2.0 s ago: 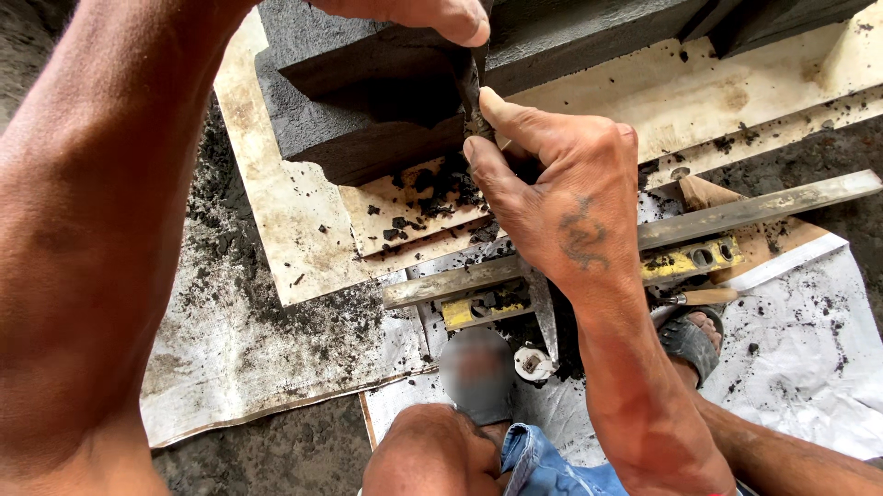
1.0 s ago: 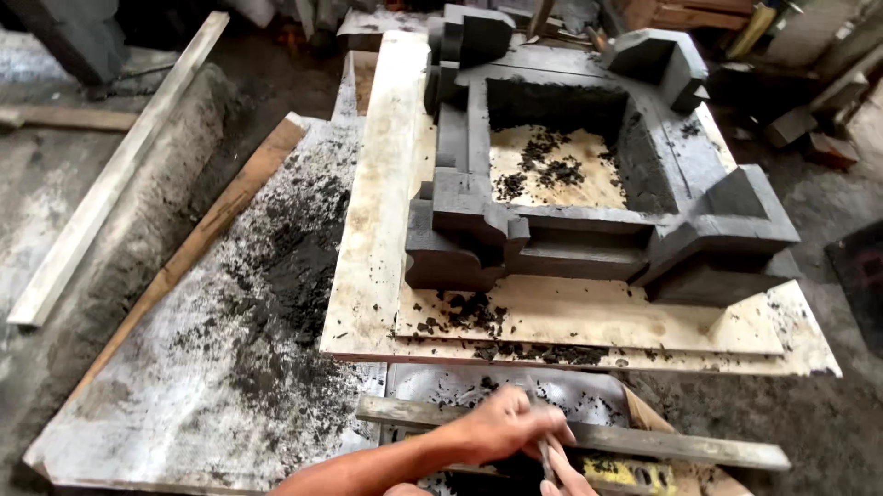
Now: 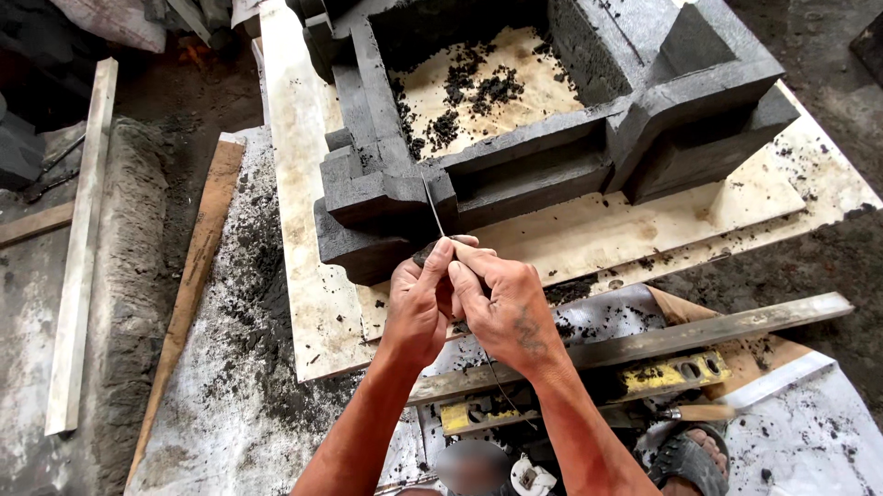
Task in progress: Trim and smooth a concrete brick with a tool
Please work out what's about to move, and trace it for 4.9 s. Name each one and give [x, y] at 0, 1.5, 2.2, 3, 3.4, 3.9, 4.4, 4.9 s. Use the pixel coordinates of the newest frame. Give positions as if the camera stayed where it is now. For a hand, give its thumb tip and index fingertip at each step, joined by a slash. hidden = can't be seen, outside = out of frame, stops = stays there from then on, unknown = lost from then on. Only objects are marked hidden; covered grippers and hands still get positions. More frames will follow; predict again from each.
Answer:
double-ended metal sculpting knife: [461, 289] [551, 330] [494, 286] [488, 277] [491, 275] [487, 279] [538, 317] [547, 282]
left hand: [448, 242]/[475, 242] [505, 292]/[534, 299] [468, 255]/[495, 264] [460, 257]/[490, 262] [466, 255]/[493, 263] [464, 252]/[490, 262] [523, 283]/[541, 293] [529, 254]/[547, 262]
right hand: [452, 261]/[438, 249] [547, 345]/[537, 296] [495, 260]/[476, 243] [499, 261]/[481, 239] [497, 257]/[476, 238] [489, 256]/[469, 242] [537, 334]/[532, 290] [539, 266]/[532, 241]

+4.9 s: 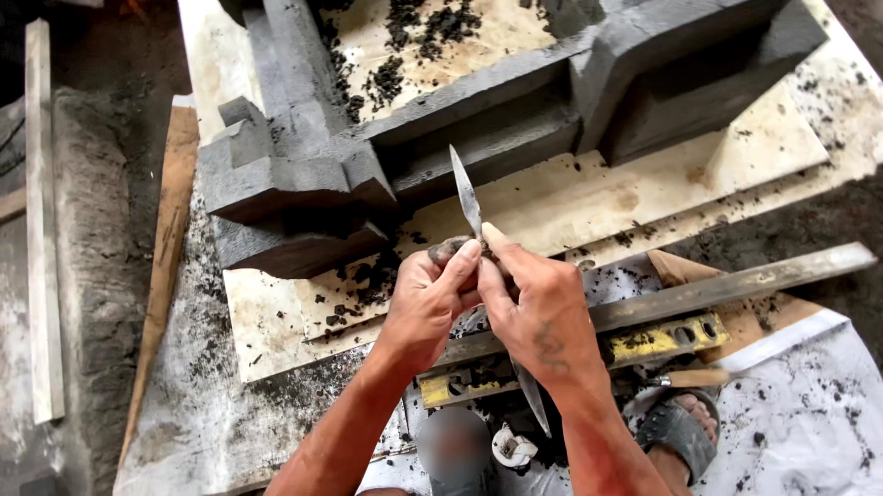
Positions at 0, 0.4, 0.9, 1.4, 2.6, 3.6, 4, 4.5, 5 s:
double-ended metal sculpting knife: [497, 276] [464, 269] [446, 288] [442, 271] [426, 270] [575, 296] [588, 192] [504, 150] [508, 144]
left hand: [477, 240]/[501, 248] [448, 225]/[469, 244] [417, 236]/[435, 264] [417, 243]/[452, 248] [398, 257]/[420, 268] [513, 339]/[507, 371] [485, 272]/[507, 248] [504, 236]/[475, 164] [499, 235]/[482, 166]
right hand: [484, 259]/[476, 227] [447, 243]/[440, 220] [430, 275]/[414, 249] [431, 265]/[410, 234] [420, 253]/[404, 227] [572, 321]/[578, 267] [557, 190]/[555, 175] [480, 148]/[474, 140] [484, 146]/[476, 135]

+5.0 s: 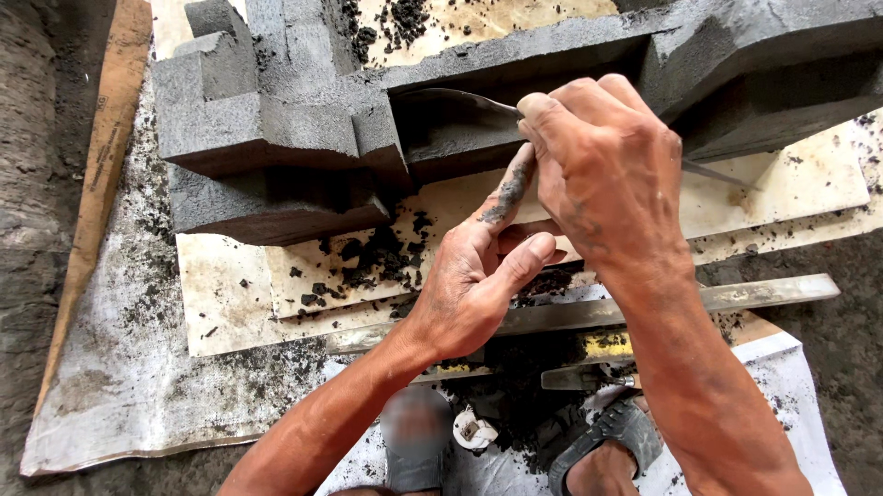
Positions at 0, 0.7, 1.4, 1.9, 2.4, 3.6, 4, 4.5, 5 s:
double-ended metal sculpting knife: [566, 127] [571, 143] [608, 242] [531, 298] [421, 464] [412, 347] [408, 343] [401, 341] [396, 344]
left hand: [547, 241]/[530, 148] [546, 249]/[530, 162] [483, 464]/[513, 413] [427, 483]/[455, 449] [413, 396]/[436, 437] [396, 300]/[426, 280] [390, 294]/[417, 275] [384, 289]/[414, 270] [378, 285]/[410, 270]
right hand: [534, 123]/[530, 107] [537, 136]/[540, 143] [577, 250]/[579, 233] [500, 293]/[489, 289] outside/[423, 441] [395, 350]/[401, 284] [391, 343]/[395, 281] [382, 337]/[388, 279] [379, 336]/[386, 282]

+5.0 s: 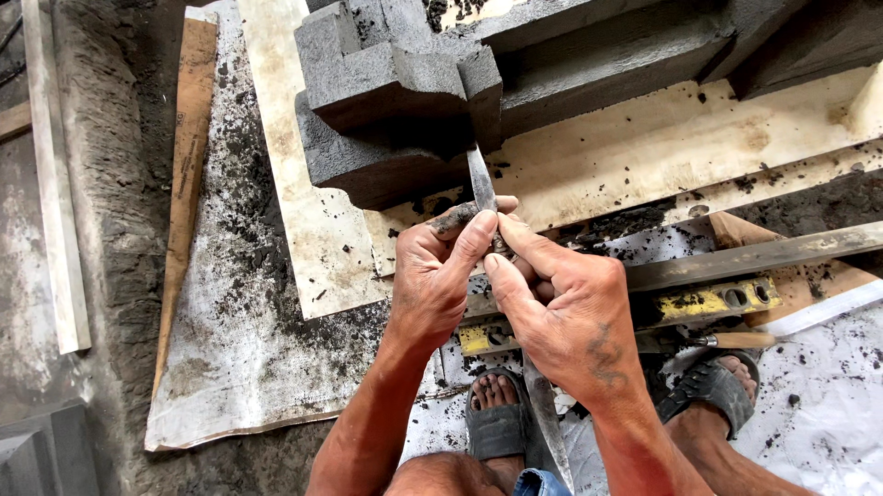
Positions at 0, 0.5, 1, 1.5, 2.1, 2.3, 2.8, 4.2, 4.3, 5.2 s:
double-ended metal sculpting knife: [508, 271] [496, 271] [487, 271] [502, 324] [477, 281] [479, 279] [646, 346] [591, 148] [584, 148] [596, 128]
left hand: [489, 216]/[512, 205] [478, 218]/[505, 206] [468, 221]/[495, 209] [484, 237]/[507, 249] [460, 221]/[487, 218] [460, 220]/[486, 214] [555, 379]/[581, 353] [553, 233]/[545, 147] [550, 234]/[552, 146] [527, 242]/[516, 135]
right hand: [493, 263]/[493, 216] [484, 264]/[481, 217] [474, 261]/[469, 217] [491, 352]/[493, 291] [463, 269]/[451, 225] [465, 265]/[449, 238] [645, 346]/[655, 334] [548, 130]/[548, 128] [542, 130]/[539, 131] [539, 117]/[534, 111]

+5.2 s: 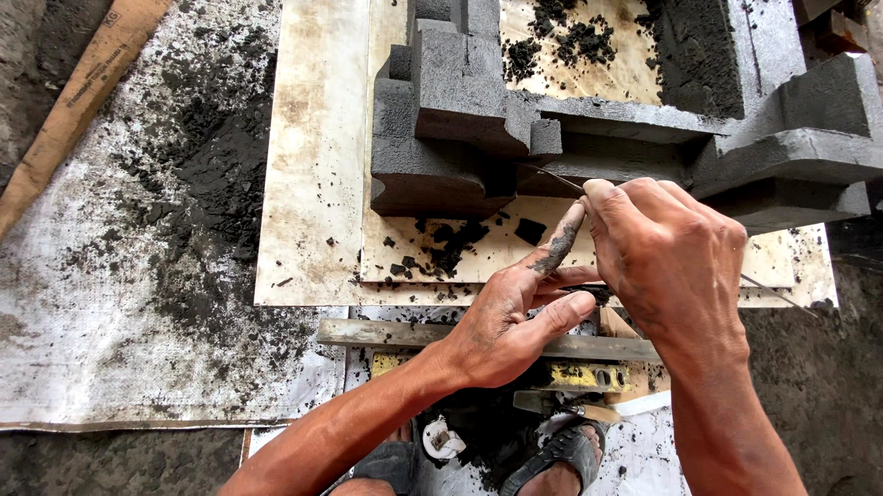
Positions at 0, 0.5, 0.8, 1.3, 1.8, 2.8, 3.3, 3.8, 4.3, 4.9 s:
double-ended metal sculpting knife: [642, 225] [650, 329] [649, 267] [633, 231] [662, 264] [610, 384] [533, 419] [635, 301] [641, 268] [609, 211]
left hand: [588, 298]/[582, 206] [588, 386]/[586, 378] [626, 361]/[603, 244] [629, 331]/[599, 215] [612, 363]/[609, 276] [541, 465]/[549, 392] [495, 430]/[450, 421] [497, 383]/[509, 378] [461, 297]/[494, 270] [620, 323]/[584, 221]
right hand: [596, 198]/[595, 192] [624, 325]/[625, 307] [615, 251]/[618, 233] [605, 213]/[604, 197] [629, 248]/[601, 239] [609, 370]/[613, 349] [516, 432]/[510, 380] [609, 306]/[600, 283] [612, 272]/[618, 260] [587, 206]/[589, 205]

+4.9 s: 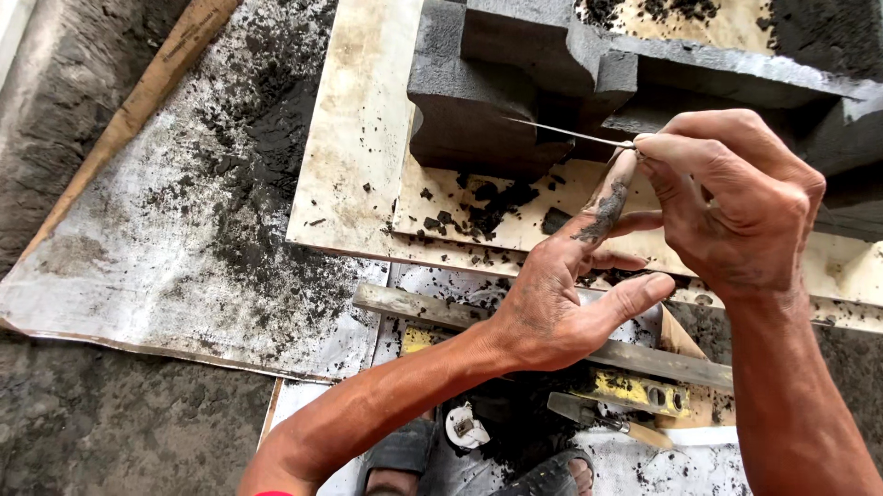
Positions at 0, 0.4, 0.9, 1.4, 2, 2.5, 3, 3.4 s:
double-ended metal sculpting knife: [669, 152] [660, 149] [654, 151] [652, 154] [642, 142] [635, 142] [647, 143] [635, 145]
left hand: [665, 284]/[635, 161] [650, 273]/[630, 162] [642, 267]/[618, 154] [640, 270]/[612, 152] [635, 262]/[610, 150] [629, 250]/[594, 141] [642, 267]/[613, 148] [640, 260]/[623, 179]
right hand: [642, 145]/[644, 144] [639, 139]/[634, 142] [630, 142]/[628, 141] [623, 146]/[622, 148] [625, 136]/[615, 138] [605, 129]/[602, 130] [631, 126]/[620, 135] [608, 129]/[607, 124]

